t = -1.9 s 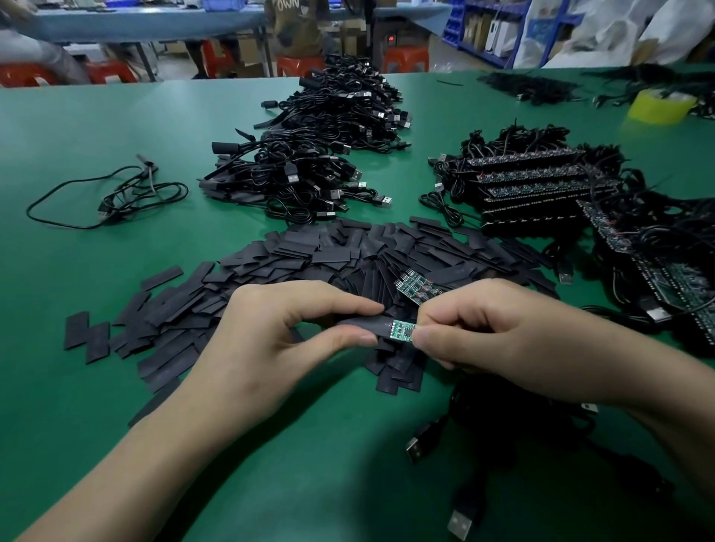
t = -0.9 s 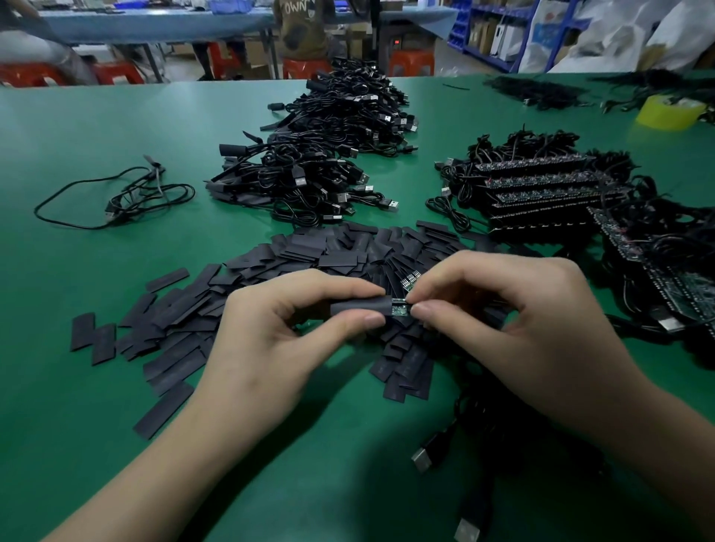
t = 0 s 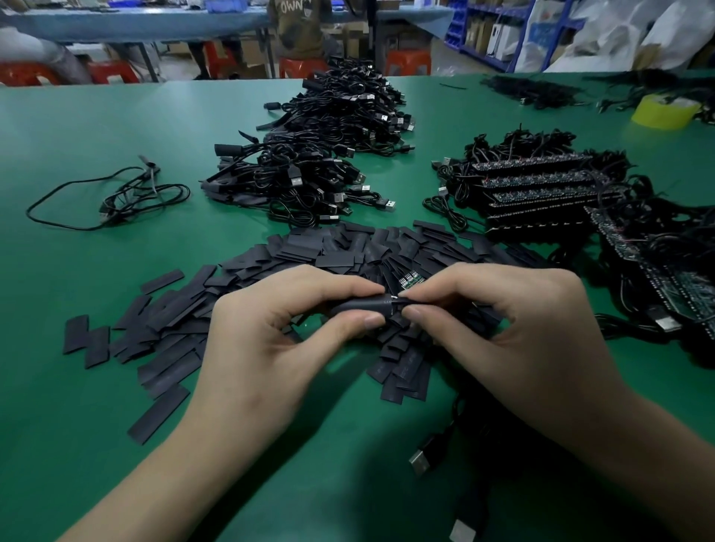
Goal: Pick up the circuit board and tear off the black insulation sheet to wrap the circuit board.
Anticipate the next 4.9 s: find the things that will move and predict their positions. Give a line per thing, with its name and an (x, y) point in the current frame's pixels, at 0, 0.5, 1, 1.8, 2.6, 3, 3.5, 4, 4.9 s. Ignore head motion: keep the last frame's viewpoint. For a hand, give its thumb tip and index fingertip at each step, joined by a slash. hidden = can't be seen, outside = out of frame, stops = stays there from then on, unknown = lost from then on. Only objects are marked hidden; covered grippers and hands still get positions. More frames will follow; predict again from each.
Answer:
circuit board with black USB cable: (398, 304) (399, 310) (397, 313) (394, 303) (373, 273) (299, 107) (269, 150) hidden hidden
black insulation sleeve: (365, 305) (372, 313) (373, 317) (367, 283) (279, 226) hidden hidden hidden hidden
circuit board with black USB cable: (410, 280) (410, 280) (410, 280) (410, 280) (410, 280) (410, 280) (410, 280) (413, 294) (392, 290)
circuit board with black USB cable: (404, 284) (404, 284) (404, 284) (404, 284) (404, 284) (404, 284) (404, 284) (407, 299) (376, 298)
left hand: (373, 312)/(377, 287) (380, 318)/(384, 291) (381, 321)/(384, 293) (384, 313)/(355, 247) (303, 255)/(257, 206) (367, 312)/(351, 257) (364, 310)/(358, 270) (369, 315)/(372, 290) (390, 319)/(395, 317)
right hand: (411, 303)/(412, 297) (411, 308)/(406, 306) (411, 311)/(406, 310) (402, 308)/(404, 309) (407, 305)/(413, 305) (328, 112)/(342, 126) (317, 169)/(324, 168) (417, 295)/(406, 272) (400, 309)/(396, 304)

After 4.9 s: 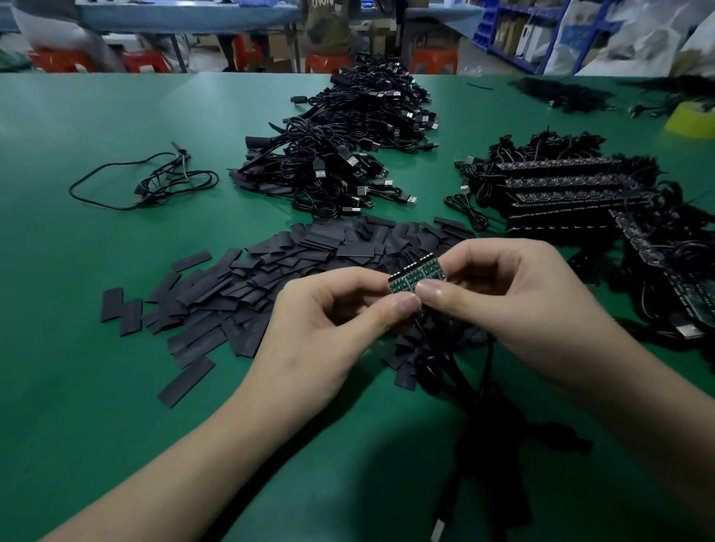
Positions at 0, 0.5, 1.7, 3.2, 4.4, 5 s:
circuit board with black USB cable: (431, 269) (422, 292) (454, 206) (424, 283) (418, 293) (418, 301)
black insulation sleeve: hidden hidden hidden (384, 289) (383, 299) (394, 304)
circuit board with black USB cable: (416, 276) (407, 308) (480, 313) hidden hidden hidden
circuit board with black USB cable: (400, 283) (397, 302) (473, 315) hidden hidden hidden
left hand: (411, 305)/(415, 304) (417, 321)/(411, 327) (367, 299)/(366, 284) (384, 300)/(380, 281) (395, 309)/(386, 287) (398, 310)/(399, 284)
right hand: (423, 294)/(417, 291) (418, 317)/(404, 317) (472, 226)/(477, 269) (447, 262)/(448, 311) (433, 275)/(433, 324) (418, 287)/(419, 339)

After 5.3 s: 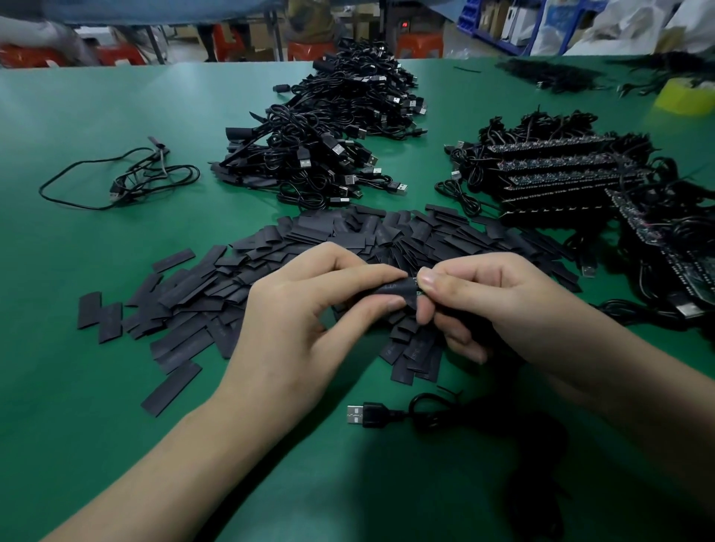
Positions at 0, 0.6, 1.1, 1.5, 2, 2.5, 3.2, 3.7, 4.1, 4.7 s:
circuit board with black USB cable: (417, 286) (411, 281) (413, 291) (414, 282) (415, 295) (417, 270) (403, 283) (402, 299) (406, 312) (398, 287)
black insulation sleeve: (392, 291) (382, 287) (390, 294) (390, 287) (399, 296) (385, 259) (379, 268) (382, 281) (388, 290) (369, 266)
left hand: (390, 295)/(392, 267) (385, 290)/(385, 266) (388, 299)/(390, 273) (385, 295)/(385, 264) (389, 302)/(392, 270) (365, 268)/(359, 251) (351, 252)/(364, 250) (358, 257)/(374, 253) (368, 271)/(385, 268) (342, 253)/(348, 261)
right hand: (420, 273)/(424, 327) (417, 274)/(420, 314) (413, 286)/(426, 329) (426, 275)/(415, 315) (418, 288)/(412, 329) (423, 268)/(411, 299) (410, 285)/(412, 284) (412, 289)/(407, 282) (421, 288)/(412, 296) (411, 292)/(407, 291)

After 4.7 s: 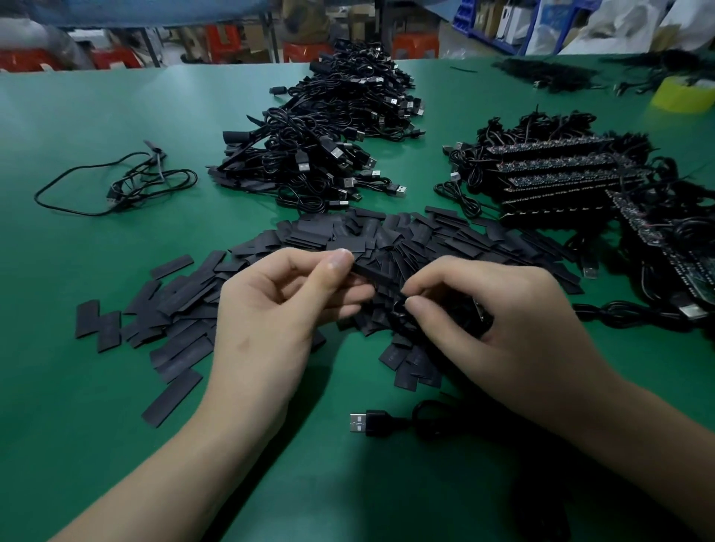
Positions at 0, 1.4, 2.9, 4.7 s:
circuit board with black USB cable: (400, 293) (287, 88) hidden hidden
black insulation sleeve: (372, 274) (240, 90) (264, 102) (264, 102)
circuit board with black USB cable: (481, 303) (481, 303) (411, 288) (455, 232)
circuit board with black USB cable: (476, 306) (476, 306) (395, 293) (462, 314)
left hand: (343, 259)/(349, 267) (363, 272)/(370, 258) (405, 318)/(401, 314) (402, 311)/(377, 285)
right hand: (414, 297)/(409, 296) (305, 79)/(316, 69) (404, 300)/(407, 304) (461, 238)/(468, 283)

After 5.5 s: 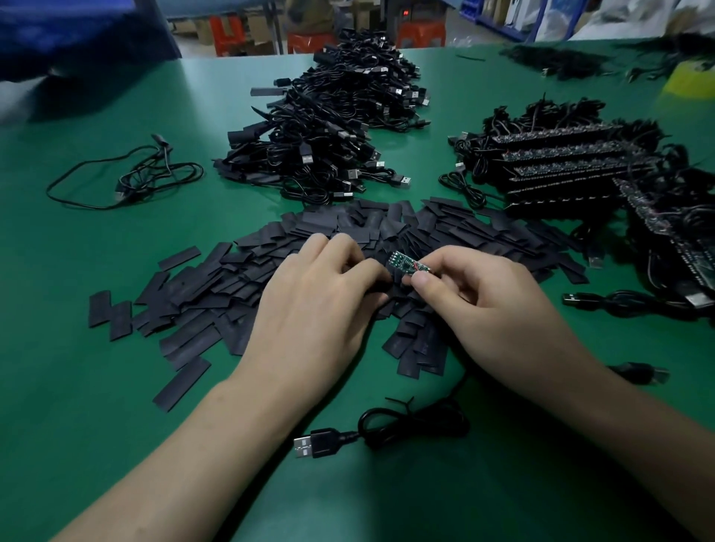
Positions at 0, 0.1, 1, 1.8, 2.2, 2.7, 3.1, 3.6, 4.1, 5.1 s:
circuit board with black USB cable: (407, 264) (407, 266) (406, 297) (422, 268) (417, 252) (415, 275) (412, 288) (417, 292) (416, 307) (409, 292)
black insulation sleeve: hidden hidden hidden (390, 286) (384, 282) (375, 279) (377, 287) (382, 293) (392, 313) (378, 290)
left hand: (383, 292)/(378, 275) (377, 293)/(384, 267) (388, 302)/(385, 281) (383, 277)/(390, 264) (394, 294)/(381, 269) (385, 291)/(371, 283) (383, 295)/(383, 268) (390, 305)/(390, 277) (408, 320)/(409, 291) (394, 297)/(397, 277)
right hand: (415, 273)/(412, 296) (414, 274)/(411, 294) (402, 308)/(404, 305) (410, 284)/(419, 295) (426, 259)/(417, 296) (430, 266)/(439, 313) (425, 280)/(442, 326) (423, 277)/(438, 326) (416, 297)/(431, 346) (419, 288)/(419, 284)

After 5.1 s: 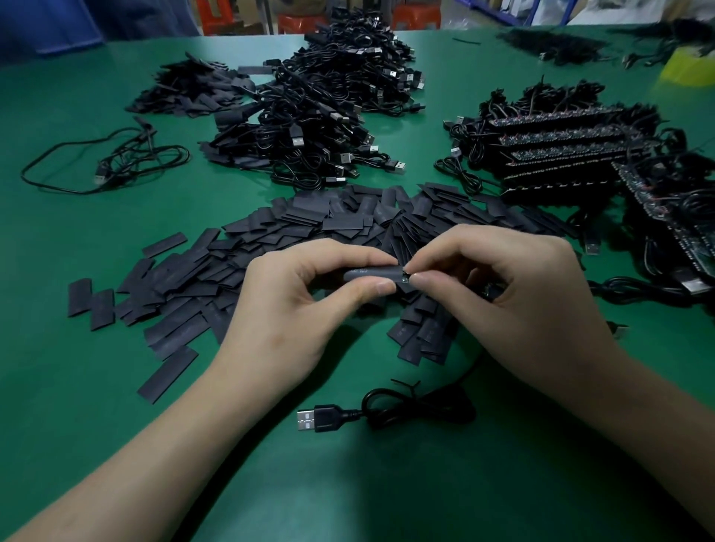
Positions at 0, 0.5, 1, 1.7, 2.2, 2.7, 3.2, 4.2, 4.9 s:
circuit board with black USB cable: (404, 278) (406, 275) (404, 279) (403, 270) (376, 252) (381, 80) (286, 62) hidden hidden
black insulation sleeve: (372, 276) (377, 275) (380, 279) (380, 253) (335, 229) (325, 64) hidden hidden hidden
circuit board with black USB cable: (492, 292) (492, 292) (492, 292) (492, 292) (492, 292) (492, 292) (492, 292) (465, 277) (555, 84)
left hand: (388, 283)/(392, 262) (388, 282)/(395, 256) (386, 283)/(390, 258) (361, 249)/(358, 220) (317, 222)/(312, 212) (339, 226)/(335, 202) (377, 261)/(383, 244) (383, 292)/(382, 273) (375, 295)/(379, 273)
right hand: (415, 273)/(415, 269) (412, 280)/(415, 272) (409, 286)/(413, 279) (408, 276)/(406, 269) (415, 284)/(411, 286) (406, 97)/(401, 104) (309, 56)/(294, 50) (463, 293)/(479, 293) (594, 52)/(548, 93)

